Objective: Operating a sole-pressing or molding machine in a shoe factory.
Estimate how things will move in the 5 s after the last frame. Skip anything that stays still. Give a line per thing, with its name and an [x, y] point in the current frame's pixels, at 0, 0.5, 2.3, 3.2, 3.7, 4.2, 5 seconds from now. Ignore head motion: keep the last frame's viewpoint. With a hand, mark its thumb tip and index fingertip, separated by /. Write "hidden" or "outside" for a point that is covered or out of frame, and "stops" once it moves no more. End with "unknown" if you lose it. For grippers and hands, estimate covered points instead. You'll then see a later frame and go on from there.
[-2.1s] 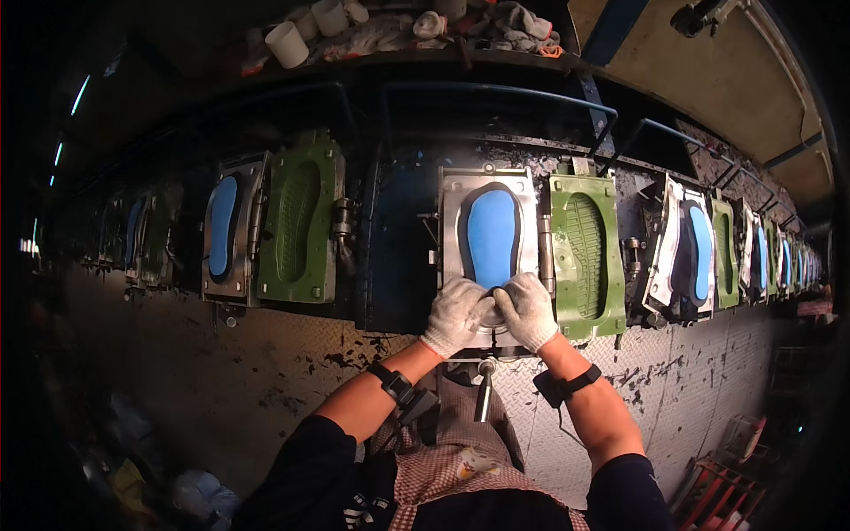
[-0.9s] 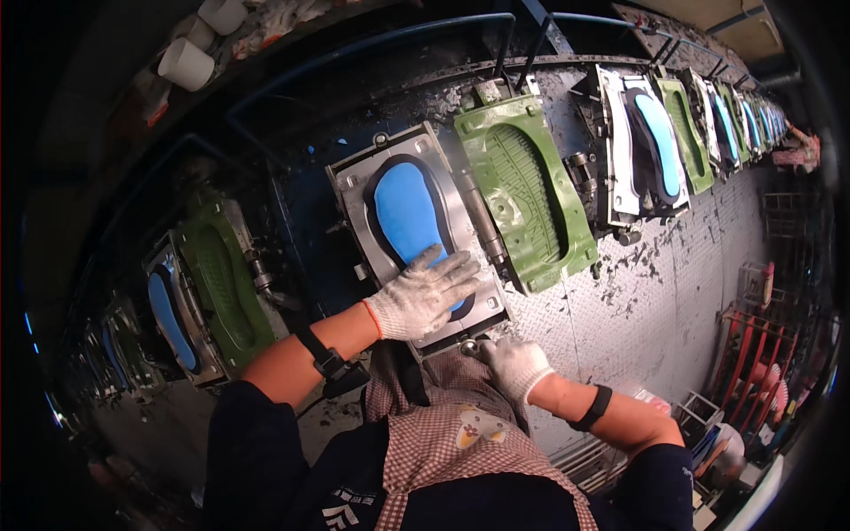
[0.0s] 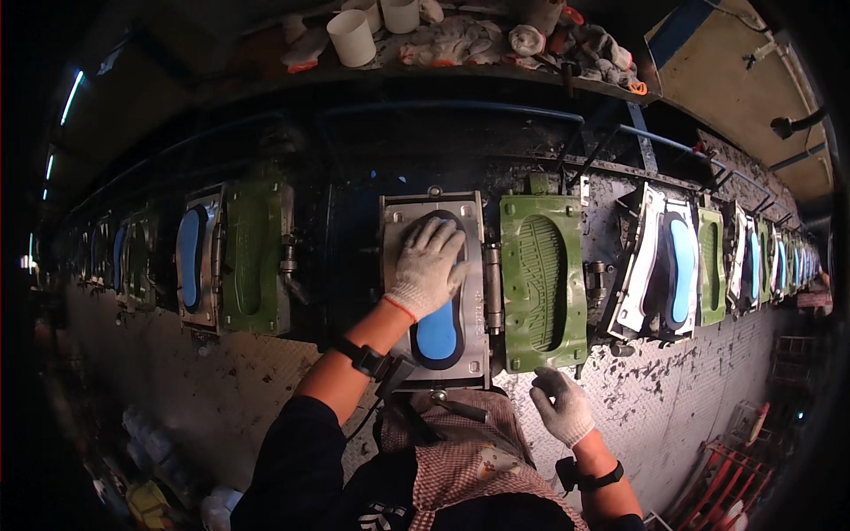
blue insole with black edge: [437, 292] [435, 293] [454, 287] stops
metal mold clamp lever: [604, 346] [604, 346] [604, 346] [664, 356] [686, 347] [700, 342] [700, 342]
left hand: [463, 259]/[458, 233] [459, 254]/[449, 224] [665, 323]/[668, 307] [685, 321]/[686, 292] [564, 309]/[556, 288] [735, 325]/[736, 308] [746, 299]/[721, 290]
right hand: [533, 392]/[537, 374] [654, 281]/[656, 263] [675, 263]/[675, 247] [663, 375]/[651, 365] [688, 353]/[684, 336] [735, 248]/[733, 242] [753, 263]/[756, 248]

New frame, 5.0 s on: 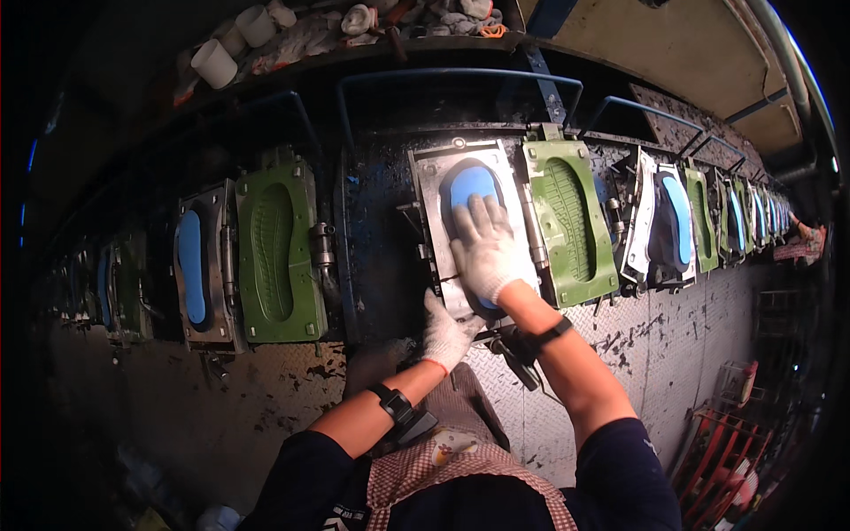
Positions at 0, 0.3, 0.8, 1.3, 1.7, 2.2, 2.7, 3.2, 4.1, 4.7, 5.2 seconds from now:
blue insole with black edge: [479, 236] [465, 237] [465, 236] [453, 234] [457, 236] [456, 238] [458, 233] [447, 246] [466, 226] stops
blue insole with black edge: [679, 220] [679, 220] [679, 220] [679, 220] [679, 220] [679, 220] [679, 220] [679, 220] [656, 215] [662, 217] [668, 216]
hinged silver mold frame: [640, 216] [640, 216] [640, 216] [640, 216] [640, 216] [640, 216] [640, 216] [640, 216] [623, 210] [658, 220] [663, 220]
metal mold clamp lever: [515, 364] [515, 364] [515, 364] [515, 364] [513, 338] [515, 339] [526, 342] [526, 342] [526, 342] hidden hidden
left hand: [487, 311]/[444, 292] [480, 307]/[475, 282] [482, 304]/[483, 287] [475, 314]/[484, 283] [486, 315]/[502, 269] [397, 299]/[389, 298] [484, 305]/[478, 267] [467, 197]/[447, 166] [617, 265]/[594, 246] [656, 269]/[663, 236] [677, 263]/[670, 249]
right hand: [459, 241]/[463, 206] [458, 240]/[461, 217] [436, 202]/[446, 172] [488, 228]/[491, 205] [508, 348]/[506, 342] [508, 348]/[506, 331] [588, 335]/[589, 325] [640, 286]/[639, 280] [645, 202]/[639, 188] [663, 215]/[660, 197] [676, 249]/[673, 248]

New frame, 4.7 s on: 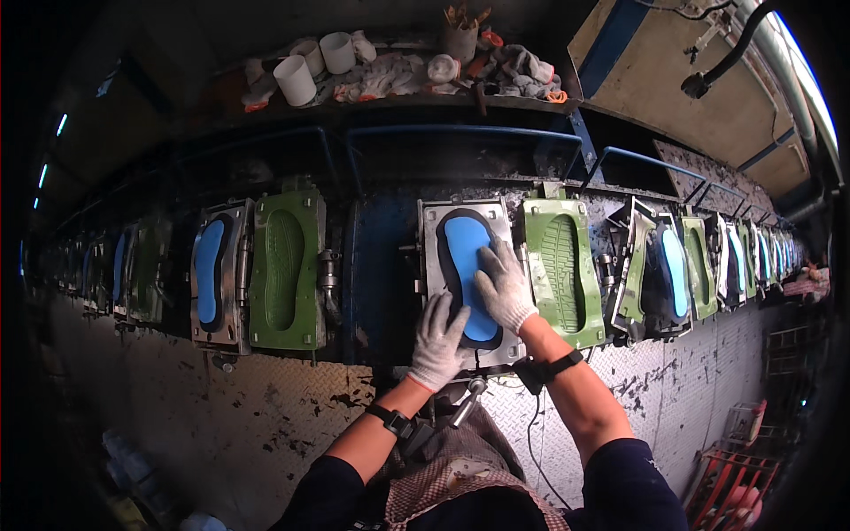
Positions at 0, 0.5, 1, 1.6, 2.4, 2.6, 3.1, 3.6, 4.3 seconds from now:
blue insole with black edge: [473, 279] [474, 278] [481, 281] [475, 280] [491, 279] stops
blue insole with black edge: [675, 272] [675, 272] [675, 272] [675, 272] [675, 272] [663, 265] [668, 275] [655, 269] [653, 279]
hinged green mold frame: [632, 268] [632, 268] [632, 268] [632, 268] [632, 268] [632, 268] [664, 278] [671, 273] [671, 273]
metal mold clamp lever: [466, 404] [466, 404] [466, 404] [495, 393] [514, 377] [514, 377] [514, 377] hidden hidden
left hand: [464, 348]/[466, 307] [483, 349]/[474, 326] [491, 353]/[496, 333] [492, 350]/[506, 312] [432, 284]/[428, 268] [631, 335]/[629, 308] [662, 340]/[630, 322] [658, 321]/[667, 299] [671, 324]/[673, 309]
right hand: [479, 276]/[487, 249] [485, 328]/[488, 325] [461, 243]/[469, 218] [485, 414]/[488, 407] [648, 298]/[651, 287] [649, 262]/[649, 254] [666, 262]/[662, 259] [677, 309]/[674, 292] [668, 241]/[667, 233]

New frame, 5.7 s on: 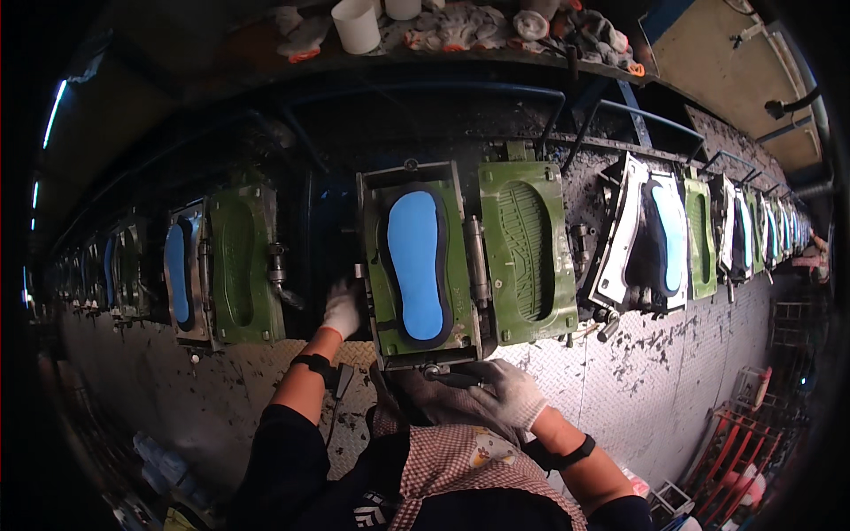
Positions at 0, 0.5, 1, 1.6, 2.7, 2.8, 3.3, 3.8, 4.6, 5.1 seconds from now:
hinged silver mold frame: [620, 234] [620, 234] [620, 234] [642, 244] [659, 244] stops
metal mold clamp lever: [610, 328] [610, 328] [610, 328] [610, 328] [610, 328] [610, 328] [686, 333] [684, 320] [714, 309] [714, 309]
left hand: [360, 299]/[354, 278] [427, 221]/[420, 200] [601, 321]/[596, 291] [638, 299]/[609, 275] [661, 304]/[663, 285] [661, 302]/[664, 284] [663, 309]/[673, 285] [568, 220]/[562, 221] [738, 315]/[736, 302] [711, 253]/[704, 236]
right hand: [472, 390]/[476, 363] [576, 351]/[576, 341] [640, 214]/[640, 201] [676, 204]/[674, 181] [654, 211]/[653, 201] [641, 205]/[638, 197] [661, 346]/[656, 350] [667, 331]/[659, 324] [723, 216]/[723, 206] [724, 217]/[719, 206]

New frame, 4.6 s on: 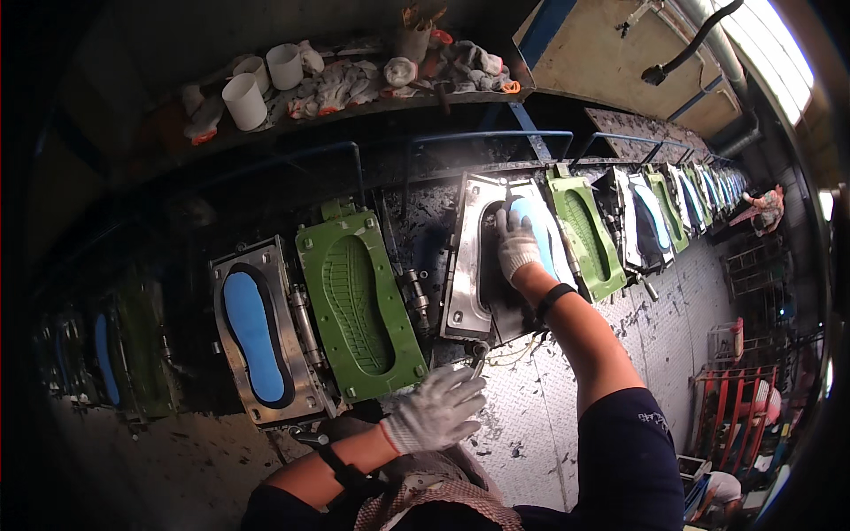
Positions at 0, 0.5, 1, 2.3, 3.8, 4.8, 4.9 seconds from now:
blue insole with black edge: [652, 216] [652, 216] [652, 216] [652, 216] [652, 216] [639, 212] [634, 212]
hinged silver mold frame: [469, 260] [457, 254] [511, 259] [530, 256] stops
metal mold clamp lever: [475, 365] [475, 365] [475, 365] [475, 365] [553, 341] hidden hidden
left hand: [481, 424]/[478, 399] [446, 313]/[425, 290] [527, 327]/[479, 307] [550, 318]/[550, 303] [451, 318]/[446, 315] [625, 265]/[616, 249] [643, 274]/[635, 256]
right hand: [501, 235]/[501, 219] [492, 239]/[485, 223] [511, 233]/[504, 211] [511, 242]/[515, 215] [568, 344]/[561, 331] [624, 206]/[623, 197] [624, 198]/[619, 193]

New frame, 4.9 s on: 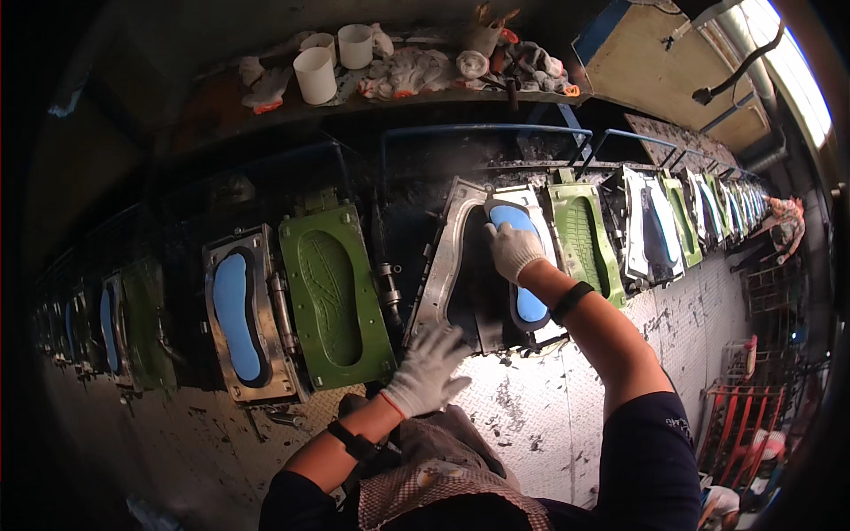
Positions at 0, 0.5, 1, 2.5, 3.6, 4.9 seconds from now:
blue insole with black edge: [519, 263] [530, 267] [530, 259] [529, 268] [537, 269] [537, 269]
hinged silver mold frame: [442, 265] [510, 276] [527, 271] stops
metal mold clamp lever: [448, 389] [448, 389] [448, 389] [550, 384] hidden hidden
left hand: [463, 375]/[460, 344] [510, 345]/[477, 328] [519, 323]/[528, 295] [542, 335]/[560, 303] [602, 307]/[594, 292] [665, 270]/[667, 257]
right hand: [498, 240]/[497, 231] [507, 239]/[502, 226] [547, 312]/[538, 290] [529, 383]/[520, 389] [655, 252]/[652, 243] [678, 266]/[672, 254]

